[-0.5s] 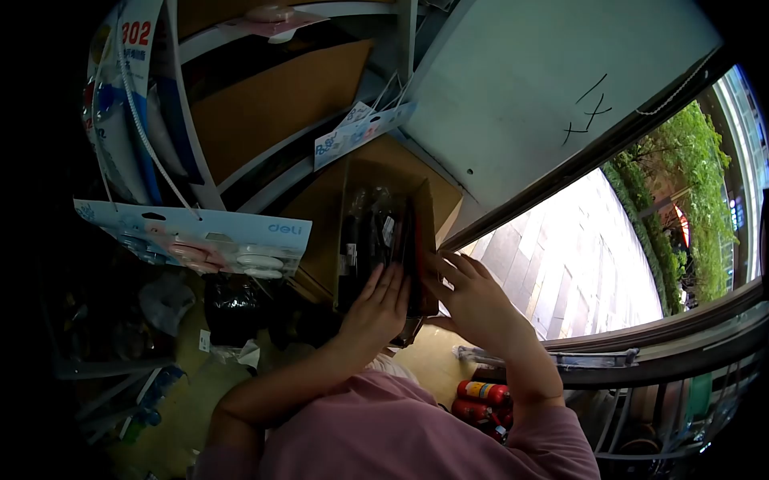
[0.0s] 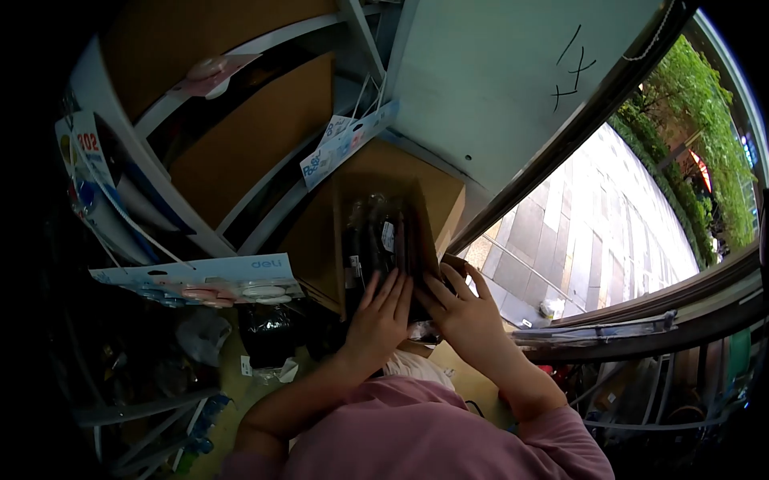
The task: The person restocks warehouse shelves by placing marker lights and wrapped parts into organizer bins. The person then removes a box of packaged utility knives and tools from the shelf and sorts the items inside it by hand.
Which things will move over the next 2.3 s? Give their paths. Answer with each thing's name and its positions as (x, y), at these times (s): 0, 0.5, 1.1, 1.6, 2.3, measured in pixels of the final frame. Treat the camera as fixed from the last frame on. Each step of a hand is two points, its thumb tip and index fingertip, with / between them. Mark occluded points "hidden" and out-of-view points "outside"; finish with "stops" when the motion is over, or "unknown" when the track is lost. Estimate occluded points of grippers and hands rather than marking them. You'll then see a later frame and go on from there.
open cardboard box of packaged tools: (384, 250) (384, 250) (393, 265) (415, 353) (421, 395)
left hand: (412, 323)/(410, 286) (366, 366)/(359, 349) (346, 324)/(344, 290) (355, 407)/(372, 337) (372, 445)/(367, 373)
right hand: (437, 315)/(429, 291) (447, 306)/(465, 260) (433, 330)/(447, 288) (430, 433)/(482, 409) (397, 439)/(417, 429)

